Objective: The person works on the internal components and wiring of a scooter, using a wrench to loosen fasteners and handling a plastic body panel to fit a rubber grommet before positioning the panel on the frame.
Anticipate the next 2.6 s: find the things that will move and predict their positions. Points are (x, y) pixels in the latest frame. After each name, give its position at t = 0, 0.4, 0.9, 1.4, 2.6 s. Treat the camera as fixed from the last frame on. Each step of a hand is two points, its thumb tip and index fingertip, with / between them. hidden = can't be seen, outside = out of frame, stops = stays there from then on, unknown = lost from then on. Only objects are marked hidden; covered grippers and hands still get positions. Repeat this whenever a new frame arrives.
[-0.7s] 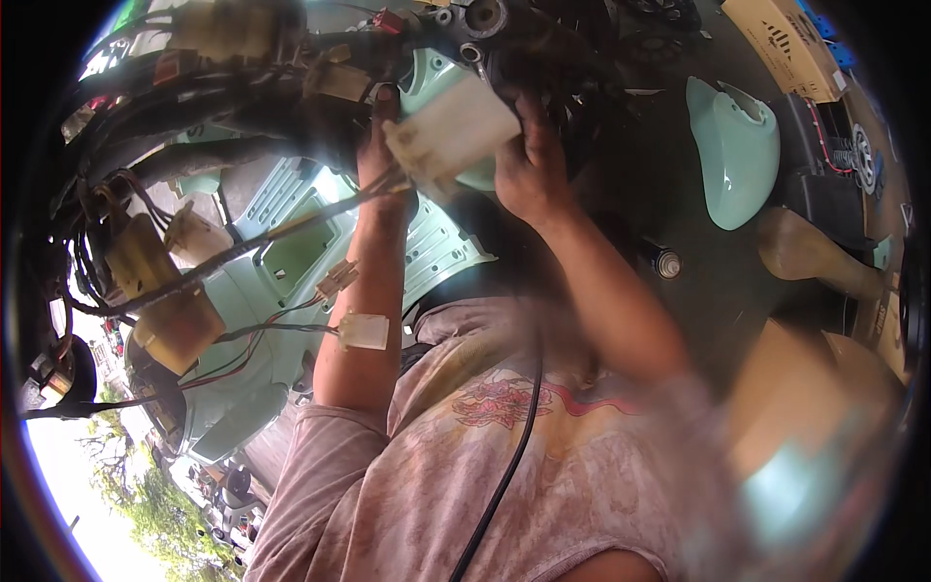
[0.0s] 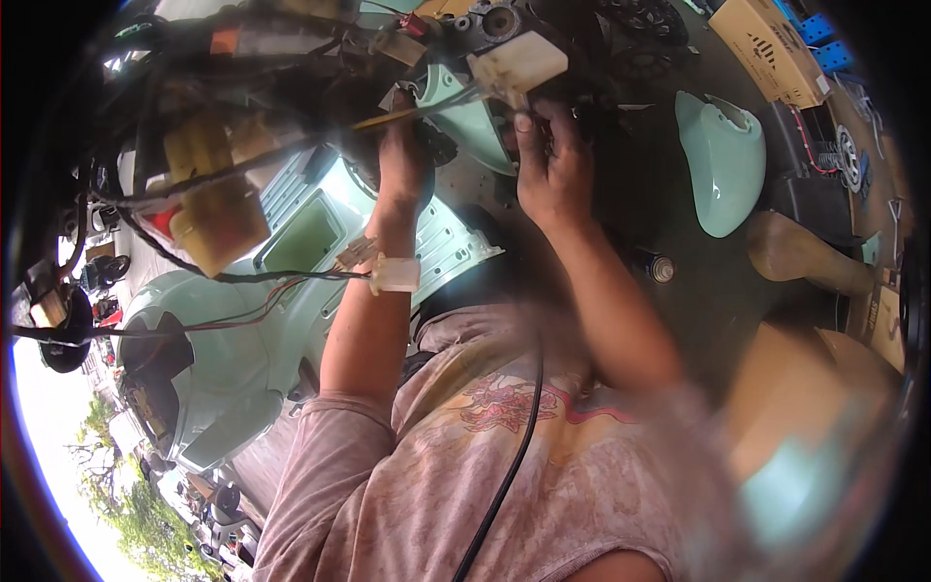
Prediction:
small silver wrench: (544, 134) (432, 102) hidden hidden hidden
left hand: (432, 121)/(425, 98) (417, 155)/(400, 112) (444, 133)/(431, 73) (419, 99)/(428, 81) (426, 126)/(434, 78)
right hand: (514, 118)/(521, 111) (428, 142)/(446, 134) (401, 127)/(414, 115) (429, 128)/(428, 119) (443, 115)/(451, 103)

